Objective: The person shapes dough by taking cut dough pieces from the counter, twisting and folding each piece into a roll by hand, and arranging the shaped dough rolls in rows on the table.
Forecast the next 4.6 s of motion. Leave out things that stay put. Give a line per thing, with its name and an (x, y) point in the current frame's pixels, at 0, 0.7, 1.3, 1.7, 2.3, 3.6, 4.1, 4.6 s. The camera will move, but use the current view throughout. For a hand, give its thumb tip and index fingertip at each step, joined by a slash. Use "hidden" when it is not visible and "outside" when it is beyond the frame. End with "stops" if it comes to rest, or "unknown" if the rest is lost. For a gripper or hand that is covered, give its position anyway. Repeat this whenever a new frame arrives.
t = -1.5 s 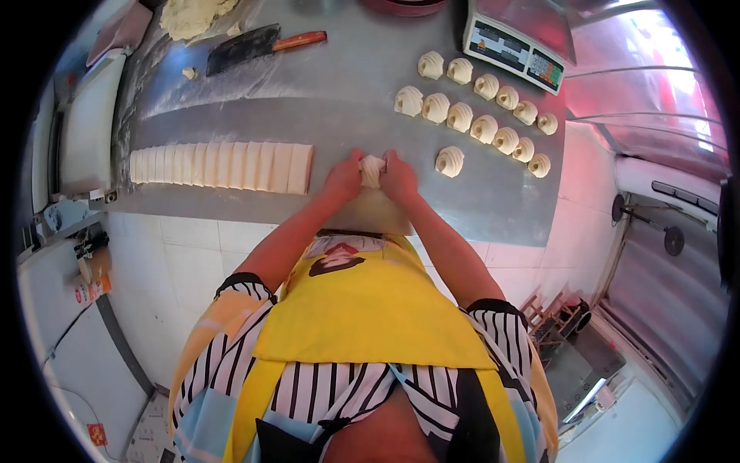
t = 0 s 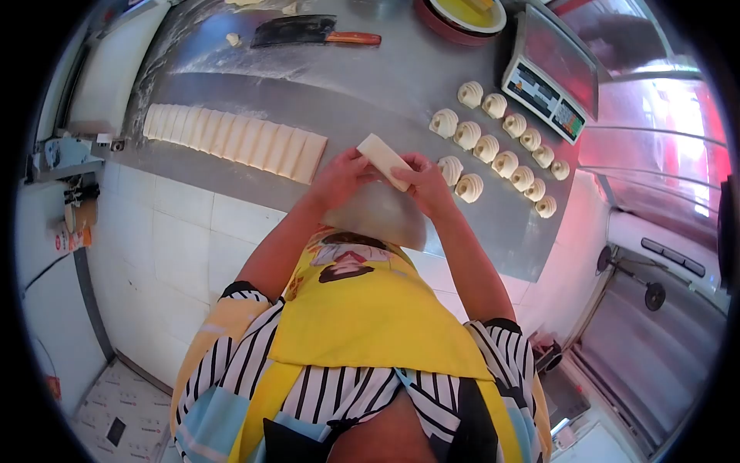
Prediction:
dough piece: (384, 161) (396, 184) (401, 185) (398, 182) (387, 184) (426, 157) stops
dough piece: (309, 159) (309, 159) (309, 159) (309, 159) (309, 159) (309, 159) (307, 161) (356, 143)
left hand: (369, 163)/(376, 150) (387, 168)/(387, 161) (393, 195)/(396, 187) (394, 179)/(396, 160) (378, 179)/(382, 169) (389, 149)/(391, 130) (300, 123)/(310, 129) (346, 122)/(353, 128)
right hand: (395, 168)/(396, 160) (403, 183)/(404, 177) (407, 165)/(402, 164) (400, 167)/(392, 177) (396, 193)/(398, 188) (415, 191)/(418, 187) (306, 159)/(316, 140) (356, 146)/(369, 136)

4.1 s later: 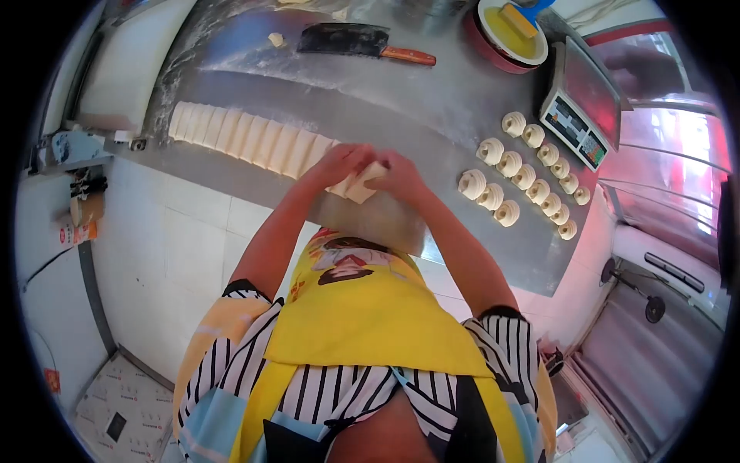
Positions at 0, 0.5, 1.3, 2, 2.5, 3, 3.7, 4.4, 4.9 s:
dough piece: (367, 183) (419, 171) (441, 192) (428, 200) (418, 197) (413, 192) (455, 168) stops
dough piece: (340, 183) (340, 183) (340, 183) (340, 183) (340, 183) (340, 183) (340, 183) (347, 180) (394, 173)
left hand: (365, 146)/(370, 150) (414, 150)/(416, 155) (427, 191)/(435, 183) (428, 198)/(433, 189) (413, 195)/(418, 185) (407, 193)/(406, 185) (449, 166)/(446, 160) (340, 153)/(348, 155) (386, 162)/(387, 166)
right hand: (370, 183)/(378, 163) (425, 177)/(433, 165) (453, 203)/(456, 187) (441, 188)/(430, 194) (427, 201)/(430, 198) (423, 201)/(429, 196) (465, 220)/(466, 212) (345, 178)/(354, 162) (399, 178)/(410, 162)

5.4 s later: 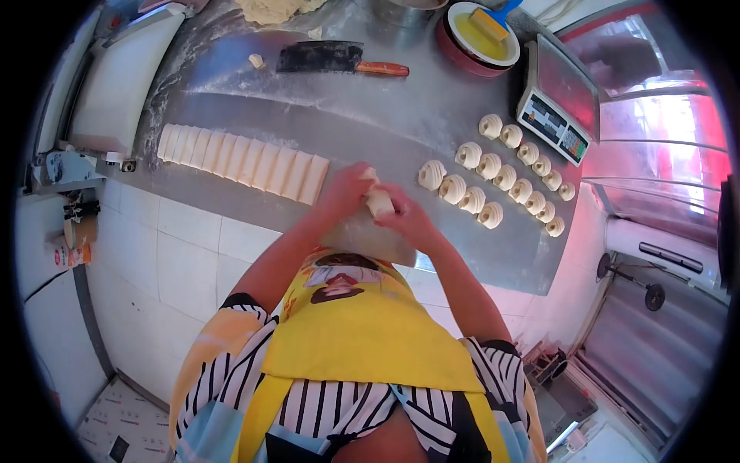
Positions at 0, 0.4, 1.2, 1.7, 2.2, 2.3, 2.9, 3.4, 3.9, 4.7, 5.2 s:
dough piece: (377, 197) (391, 197) (382, 194) (381, 205) (382, 202) (382, 201) (408, 163) stops
dough piece: (312, 179) (312, 179) (312, 179) (312, 179) (312, 179) (312, 179) (312, 179) (319, 185) (368, 190) (378, 209) (368, 201)
left hand: (371, 184)/(371, 178) (384, 212)/(389, 201) (375, 194)/(376, 185) (371, 206)/(371, 194) (369, 198)/(373, 184) (368, 200)/(371, 188) (361, 158)/(362, 142) (304, 150)/(316, 161) (352, 172)/(359, 179) (370, 208)/(372, 201) (359, 199)/(359, 182)
right hand: (383, 207)/(380, 192) (390, 181)/(390, 178) (391, 193)/(387, 198) (389, 213)/(391, 200) (391, 208)/(396, 199) (392, 209)/(396, 200) (387, 193)/(393, 190) (313, 184)/(321, 161) (370, 202)/(381, 181) (385, 223)/(385, 204) (374, 179)/(363, 187)

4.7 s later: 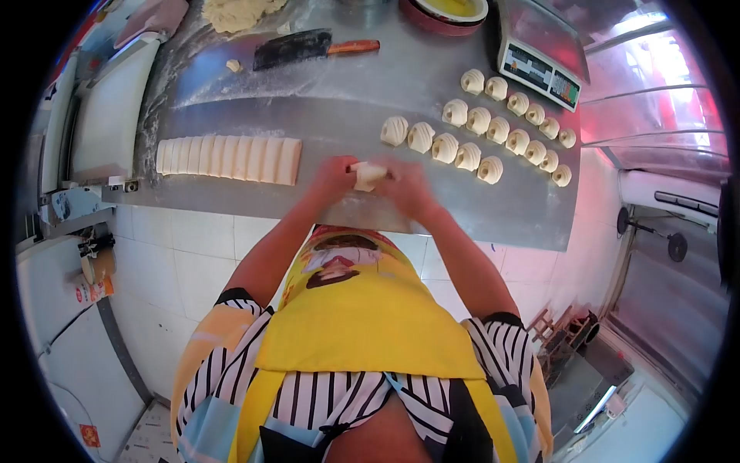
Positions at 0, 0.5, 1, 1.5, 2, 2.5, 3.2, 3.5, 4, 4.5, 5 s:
dough piece: (368, 176) (351, 168) (345, 165) (347, 174) (349, 172) (365, 123) stops
dough piece: (288, 161) (288, 161) (288, 161) (288, 161) (288, 161) (288, 161) (308, 147) (341, 146) (341, 159) (337, 166) (348, 168)
left hand: (359, 176)/(361, 169) (347, 170)/(345, 153) (343, 168)/(344, 160) (339, 175)/(342, 163) (337, 174)/(338, 166) (354, 123)/(356, 114) (269, 132)/(296, 142) (289, 131)/(323, 136) (324, 148)/(331, 156) (330, 157)/(336, 152) (337, 169)/(332, 162)
right hand: (373, 185)/(371, 167) (360, 148)/(351, 159) (356, 164)/(355, 171) (358, 181)/(362, 173) (364, 176)/(367, 168) (384, 170)/(387, 164) (299, 143)/(311, 126) (344, 144)/(350, 134) (344, 170)/(348, 149) (339, 188)/(334, 165) (349, 148)/(346, 149)

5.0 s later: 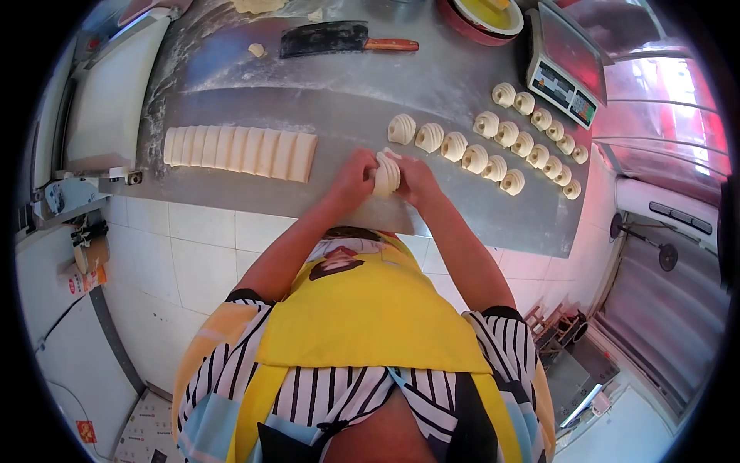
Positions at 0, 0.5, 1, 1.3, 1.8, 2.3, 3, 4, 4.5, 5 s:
dough piece: (386, 175) (378, 168) (376, 181) (374, 181) (374, 126) (376, 118) stops
dough piece: (302, 157) (302, 157) (302, 157) (302, 157) (302, 157) (306, 160) (368, 154) (372, 168) (384, 174) (375, 177)
left hand: (379, 177)/(374, 169) (371, 169)/(373, 164) (365, 183)/(368, 172) (364, 183)/(365, 171) (364, 134)/(363, 123) (281, 119)/(277, 105) (352, 149)/(356, 144) (362, 158)/(364, 150) (374, 174)/(374, 163) (368, 175)/(369, 167)
right hand: (390, 154)/(385, 155) (391, 164)/(379, 169) (388, 185)/(391, 176) (388, 183)/(391, 175) (398, 164)/(398, 162) (304, 152)/(314, 129) (368, 155)/(370, 150) (379, 185)/(375, 163) (388, 156)/(382, 158) (387, 172)/(380, 179)

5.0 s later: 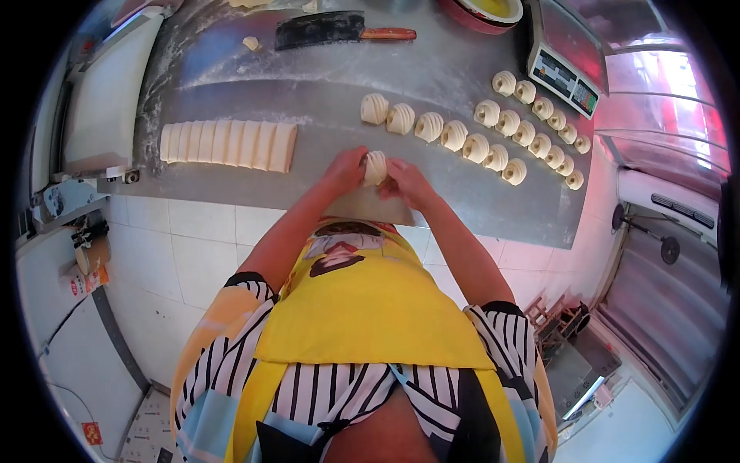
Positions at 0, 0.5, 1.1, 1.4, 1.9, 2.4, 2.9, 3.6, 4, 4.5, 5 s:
dough piece: (373, 168) (372, 180) (359, 161) (345, 99) stops
dough piece: (282, 147) (282, 147) (282, 147) (282, 147) (278, 155) (349, 140) (358, 155) (383, 165) (381, 171) (368, 178) (367, 173)
left hand: (367, 165)/(368, 158) (359, 184)/(362, 170) (343, 157)/(345, 144) (329, 103)/(331, 88) (258, 118)/(263, 111) (331, 137)/(340, 135) (349, 148)/(353, 149) (368, 173)/(374, 165) (373, 168)/(377, 158) (355, 175)/(358, 162) (355, 174)/(353, 165)
right hand: (385, 162)/(379, 169) (382, 187)/(384, 175) (374, 172)/(378, 156) (363, 152)/(366, 143) (279, 150)/(281, 129) (353, 141)/(357, 132) (373, 167)/(371, 151) (386, 144)/(380, 147) (385, 155)/(378, 166) (379, 182)/(382, 172) (378, 179)/(381, 172)

